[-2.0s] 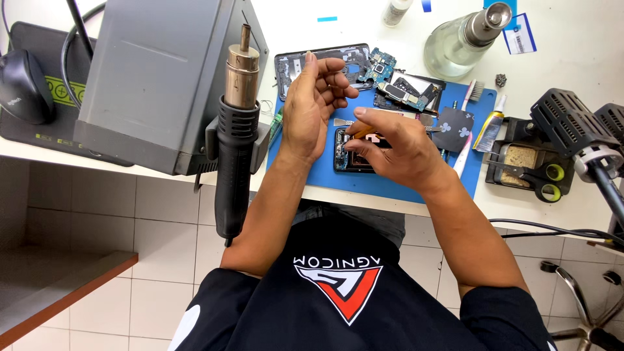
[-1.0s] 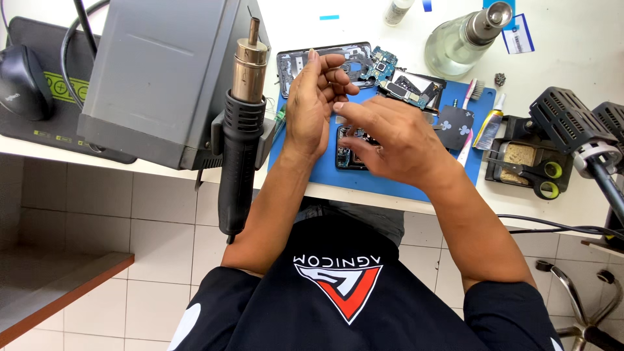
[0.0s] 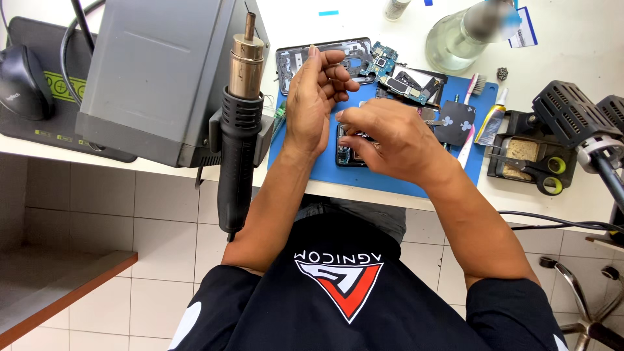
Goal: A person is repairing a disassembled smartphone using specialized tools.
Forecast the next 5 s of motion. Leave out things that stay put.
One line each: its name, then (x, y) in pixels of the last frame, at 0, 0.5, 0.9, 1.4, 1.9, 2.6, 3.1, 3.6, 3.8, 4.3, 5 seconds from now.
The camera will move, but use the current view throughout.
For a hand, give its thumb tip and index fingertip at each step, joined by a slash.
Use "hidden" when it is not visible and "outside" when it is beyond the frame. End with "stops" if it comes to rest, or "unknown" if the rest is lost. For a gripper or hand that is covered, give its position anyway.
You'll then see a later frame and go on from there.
gold precision screwdriver: (350, 128) (355, 123) (355, 121) (356, 124) (353, 123) (351, 120) (445, 64) stops
left hand: (312, 52)/(343, 59) (312, 51)/(344, 58) (313, 53)/(344, 59) (313, 53)/(344, 58) (313, 53)/(343, 58) (312, 54)/(343, 60) (365, 79)/(371, 78) (373, 86)/(378, 84) stops
right hand: (346, 134)/(341, 114) (341, 134)/(345, 108) (342, 134)/(348, 112) (340, 138)/(349, 111) (347, 136)/(346, 113) (340, 137)/(343, 111) (420, 70)/(488, 15) (420, 66)/(487, 16) stops

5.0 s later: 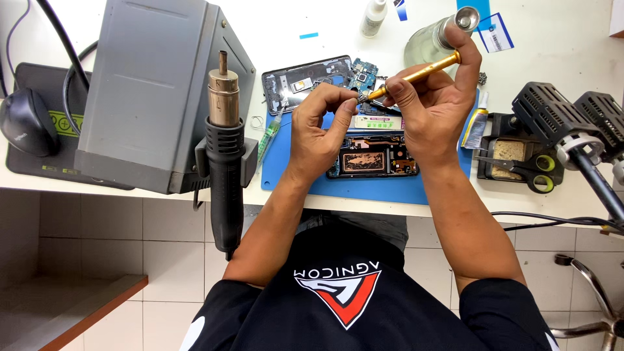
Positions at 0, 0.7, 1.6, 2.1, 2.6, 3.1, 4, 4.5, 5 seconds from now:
gold precision screwdriver: (413, 77) (410, 80) (414, 86) (413, 89) (416, 88) (349, 126) (343, 128) (328, 136) (328, 145)
left hand: (352, 102)/(357, 101) (356, 102)/(358, 101) (337, 92)/(347, 106) (339, 94)/(345, 105) (342, 96)/(348, 106) (284, 77)/(315, 75) (281, 77)/(309, 76) stops
right hand: (390, 77)/(447, 29) (386, 85)/(442, 36) (392, 91)/(455, 53) (389, 93)/(451, 61) (389, 89)/(454, 58) (339, 143)/(345, 99) (334, 145)/(334, 107) (329, 150)/(316, 124) (322, 150)/(314, 135)

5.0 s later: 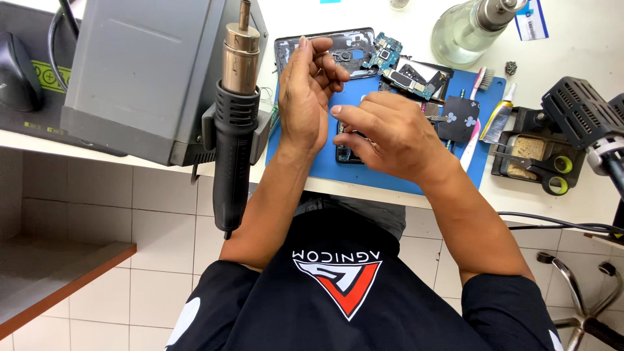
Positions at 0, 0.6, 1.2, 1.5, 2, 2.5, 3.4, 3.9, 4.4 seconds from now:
gold precision screwdriver: (346, 127) (349, 124) (352, 122) (354, 118) (349, 123) (349, 123) (446, 66) stops
left hand: (301, 46)/(329, 47) (303, 45)/(330, 47) (309, 46)/(334, 48) (312, 46)/(336, 46) (312, 47)/(335, 49) (313, 46)/(336, 49) (370, 79)/(375, 81) (371, 78)/(377, 77) (379, 83)/(382, 78)
right hand: (338, 131)/(335, 115) (345, 126)/(335, 109) (345, 126)/(340, 112) (346, 132)/(343, 98) (347, 129)/(340, 111) (339, 131)/(344, 114) (416, 70)/(499, 19) stops

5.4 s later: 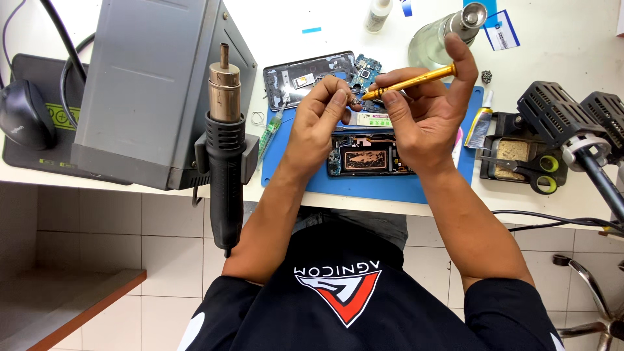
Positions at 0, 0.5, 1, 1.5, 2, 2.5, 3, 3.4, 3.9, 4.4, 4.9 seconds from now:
gold precision screwdriver: (409, 83) (424, 80) (426, 81) (423, 86) (389, 111) (350, 138) (353, 140) (351, 141) (339, 157) (336, 157) (338, 164)
left hand: (344, 92)/(350, 100) (347, 96)/(357, 102) (344, 94)/(357, 98) (349, 95)/(355, 105) (303, 75)/(329, 82) (289, 74)/(313, 76) (292, 75)/(315, 78) (294, 76)/(317, 77) (295, 75)/(317, 76) (298, 75)/(318, 77) (303, 76)/(320, 78)
right hand: (386, 91)/(446, 41) (399, 86)/(474, 41) (400, 85)/(473, 41) (397, 90)/(467, 46) (376, 116)/(413, 63) (345, 156)/(343, 118) (347, 156)/(346, 119) (346, 158)/(343, 119) (335, 163)/(329, 146) (335, 168)/(324, 147) (332, 172)/(326, 153)

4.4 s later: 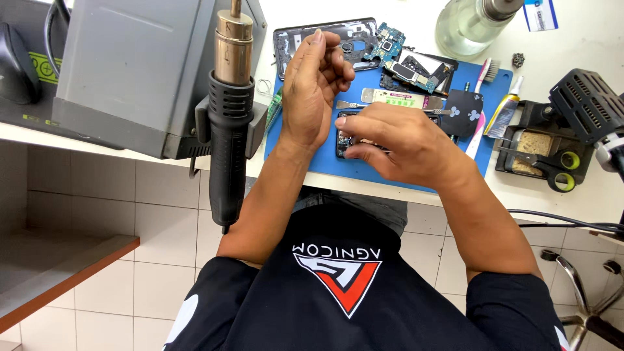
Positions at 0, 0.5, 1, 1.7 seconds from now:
left hand: (316, 39)/(337, 43) (321, 40)/(339, 44) (326, 40)/(341, 47) (329, 40)/(342, 46)
right hand: (347, 147)/(339, 123) (344, 152)/(341, 131) (355, 143)/(343, 132) (343, 146)/(351, 128)

